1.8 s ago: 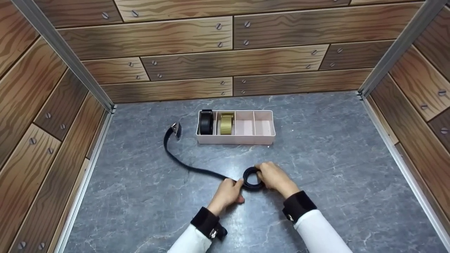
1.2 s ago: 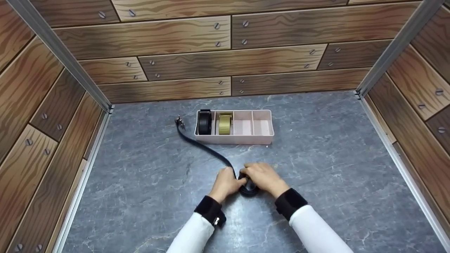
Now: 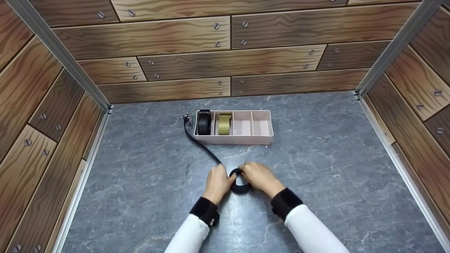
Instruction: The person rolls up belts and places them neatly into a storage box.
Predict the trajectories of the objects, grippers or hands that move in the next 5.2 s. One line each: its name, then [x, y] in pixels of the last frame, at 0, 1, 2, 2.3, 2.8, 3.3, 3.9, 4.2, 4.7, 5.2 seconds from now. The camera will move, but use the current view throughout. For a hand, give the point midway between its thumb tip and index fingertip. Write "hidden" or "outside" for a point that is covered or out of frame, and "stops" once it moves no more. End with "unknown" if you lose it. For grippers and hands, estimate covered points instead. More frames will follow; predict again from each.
black belt with silver buckle: [239, 180] [233, 177] [227, 174] [226, 178] [230, 180] [234, 181] [236, 186] [236, 184] [237, 184] [233, 179]
left hand: [238, 176] [233, 179] [226, 175] [224, 176] [229, 181] [231, 181] [234, 185] [234, 184] [234, 179] [229, 176]

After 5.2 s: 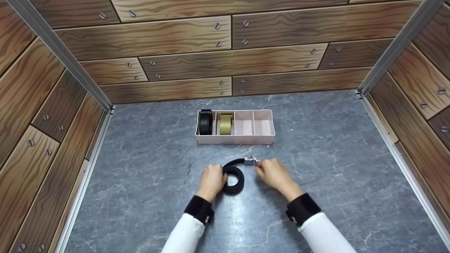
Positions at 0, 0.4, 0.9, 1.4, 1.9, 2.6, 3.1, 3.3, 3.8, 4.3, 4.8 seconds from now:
black belt with silver buckle: [234, 179] [234, 177] [236, 186] [237, 189] [237, 190] [239, 191] [241, 192] [241, 190] [246, 169] [245, 161] [245, 156]
left hand: [230, 176] [231, 177] [237, 181] [239, 182] [239, 183] [241, 184] [242, 186] [242, 186] [247, 174] [254, 170] [256, 169]
right hand: [260, 174] [247, 182] [249, 182] [244, 172] [248, 177] [247, 180] [247, 182] [249, 180] [254, 159] [262, 150] [253, 151]

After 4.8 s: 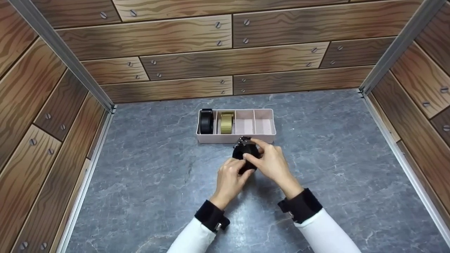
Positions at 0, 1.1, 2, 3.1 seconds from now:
black belt with silver buckle: [246, 155] [258, 147] [249, 119] [250, 127]
pink divided storage box: [236, 126] [236, 126] [237, 129] [242, 135]
left hand: [256, 168] [228, 149] [226, 149] [230, 157]
right hand: [254, 150] [266, 143] [257, 118] [254, 127]

